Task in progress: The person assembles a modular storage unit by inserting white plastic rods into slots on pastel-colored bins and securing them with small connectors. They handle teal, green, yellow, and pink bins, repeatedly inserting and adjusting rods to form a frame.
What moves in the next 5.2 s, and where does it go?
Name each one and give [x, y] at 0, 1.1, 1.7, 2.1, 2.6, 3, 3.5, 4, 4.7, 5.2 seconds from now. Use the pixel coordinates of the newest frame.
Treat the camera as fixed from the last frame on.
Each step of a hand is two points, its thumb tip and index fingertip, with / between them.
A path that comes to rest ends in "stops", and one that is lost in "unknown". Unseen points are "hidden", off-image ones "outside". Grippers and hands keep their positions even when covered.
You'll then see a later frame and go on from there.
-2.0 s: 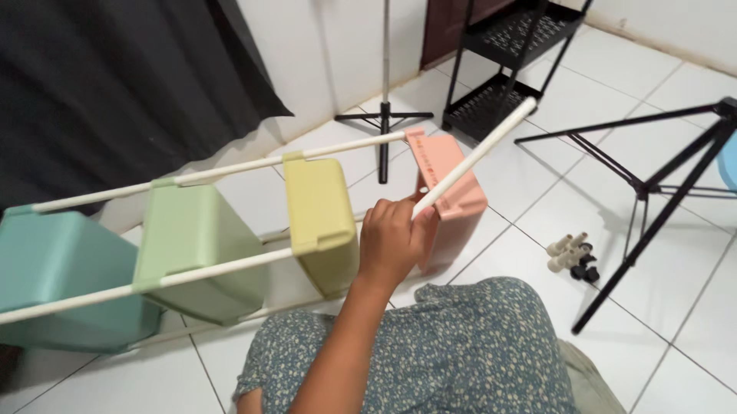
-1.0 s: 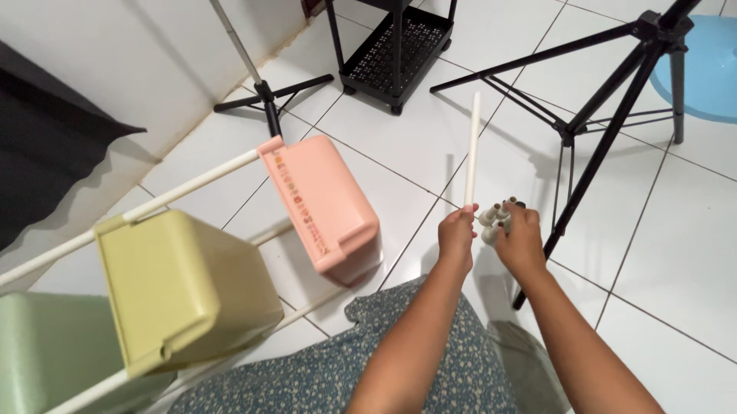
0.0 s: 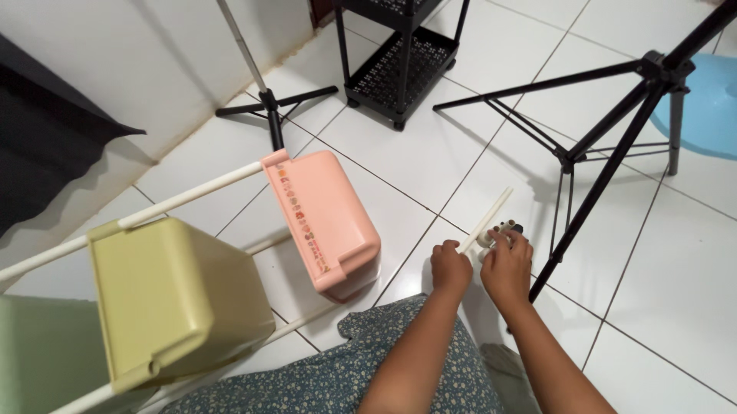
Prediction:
white plastic rod: [484, 223] [468, 233] stops
white plastic rod: [190, 194] [190, 194] [190, 194] [200, 210] [199, 210] [206, 207] [213, 205] [205, 205] stops
storage rack with four pastel bins: [121, 328] [107, 325] [120, 317] [125, 320] [118, 323] [118, 327] [115, 327] [105, 329] [117, 326] [123, 320]
left hand: [462, 257]/[456, 246] [222, 260]/[214, 231] [173, 223]/[161, 211] [167, 227]/[155, 219] [165, 228]/[153, 222] [235, 212]/[232, 203] [284, 184]/[275, 182] [288, 191]/[266, 179] [183, 227]/[169, 218] [170, 223]/[173, 220]
right hand: [492, 254]/[491, 234] [302, 267]/[291, 216] [275, 232]/[286, 200] [258, 199]/[262, 186] [255, 199]/[259, 183] [274, 174]/[276, 172] [267, 183]/[269, 175] [269, 179]/[268, 175] [258, 200]/[249, 183] [254, 197]/[235, 177]

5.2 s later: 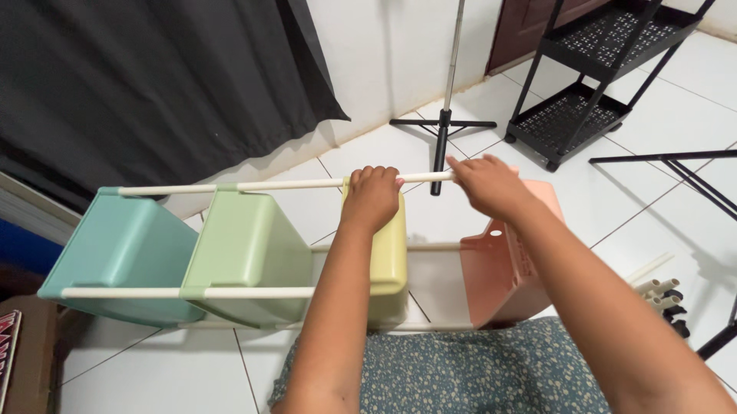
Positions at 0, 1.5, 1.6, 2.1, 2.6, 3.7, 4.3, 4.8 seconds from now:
right hand: [464, 181]/[451, 162] [462, 182]/[443, 171] [461, 182]/[443, 170] [450, 182]/[446, 172] [459, 182]/[444, 164] [462, 180]/[446, 169] [451, 182]/[449, 173] [453, 185]/[457, 175]

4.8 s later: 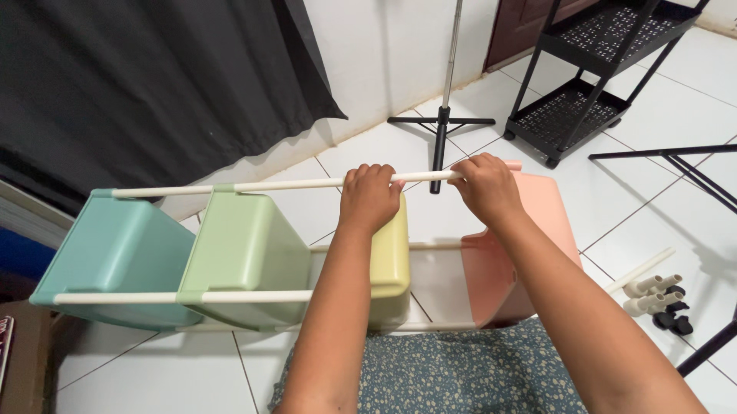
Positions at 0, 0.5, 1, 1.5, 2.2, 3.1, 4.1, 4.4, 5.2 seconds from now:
right hand: [453, 181]/[456, 172] [438, 195]/[439, 169] [447, 180]/[438, 171] [444, 182]/[439, 168] [447, 182]/[450, 172] [447, 179]/[442, 158] [450, 179]/[447, 171] [444, 186]/[441, 163] [445, 179]/[441, 162]

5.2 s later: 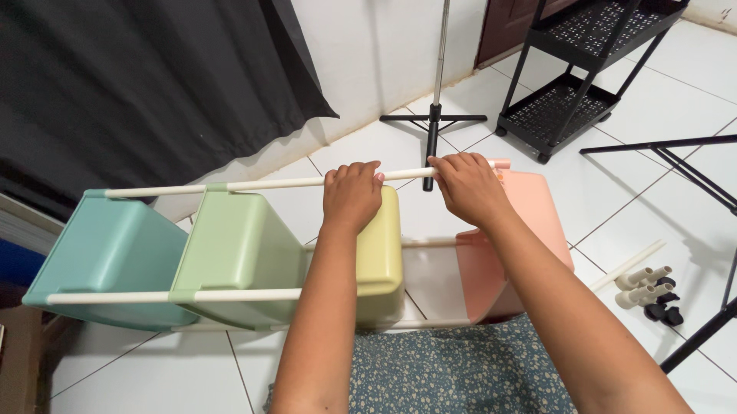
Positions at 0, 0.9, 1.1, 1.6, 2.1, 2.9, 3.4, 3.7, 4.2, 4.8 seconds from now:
white plastic rod: [425, 171] [424, 169] [425, 171] [425, 169] [424, 171] [425, 171] [426, 171] [436, 168] [439, 163] [437, 161]
right hand: [436, 175]/[432, 158] [432, 175]/[429, 158] [428, 175]/[427, 158] [428, 177]/[418, 156] [428, 177]/[420, 164] [445, 176]/[429, 163] [437, 175]/[432, 165] [445, 172]/[442, 165] [445, 165]/[445, 158] [451, 166]/[453, 153]

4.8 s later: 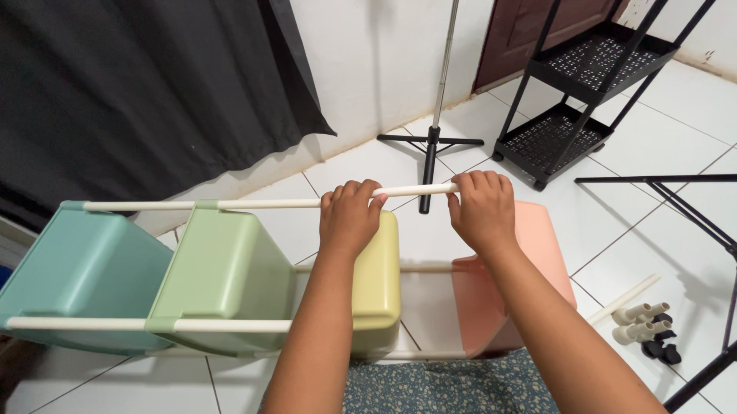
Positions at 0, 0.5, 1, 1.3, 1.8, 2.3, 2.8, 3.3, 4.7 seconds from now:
white plastic rod: [439, 189] [439, 190] [439, 187] [440, 185] [422, 176] [532, 136] [673, 259] [654, 303] [626, 305]
left hand: [382, 198]/[377, 189] [382, 199]/[377, 190] [380, 196]/[375, 187] [378, 193]/[373, 185] [380, 183]/[349, 147] [430, 205]/[439, 172] [679, 266]/[715, 247] [640, 318]/[650, 310] [581, 330]/[580, 305]
right hand: [452, 195]/[455, 181] [452, 197]/[454, 184] [457, 193]/[455, 180] [458, 191]/[457, 178] [445, 194]/[449, 184] [537, 186]/[544, 172] [651, 297]/[660, 291] [617, 337]/[636, 328] [601, 350]/[610, 331]

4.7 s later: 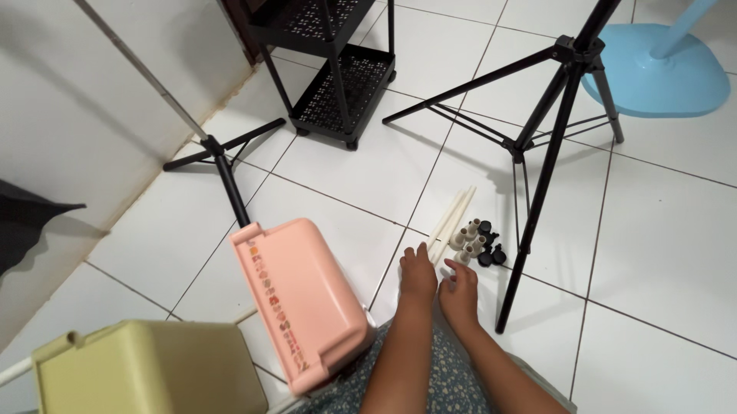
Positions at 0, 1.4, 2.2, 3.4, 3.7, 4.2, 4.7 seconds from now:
white plastic rod: [454, 227] [376, 232] stops
storage rack with four pastel bins: [98, 385] [98, 385] [86, 412] [71, 374] [96, 357] [99, 354] [78, 358]
left hand: [430, 268]/[421, 245] [236, 333]/[215, 301] [56, 304]/[50, 310] [59, 375]/[33, 372] [121, 365]/[119, 370] [136, 349]/[140, 346] [165, 375]/[161, 374]
right hand: [446, 282]/[447, 261] [248, 304]/[238, 269] [186, 244]/[210, 217] [223, 317]/[219, 303] [252, 324]/[241, 316] [244, 315]/[243, 285] [212, 288]/[180, 253]

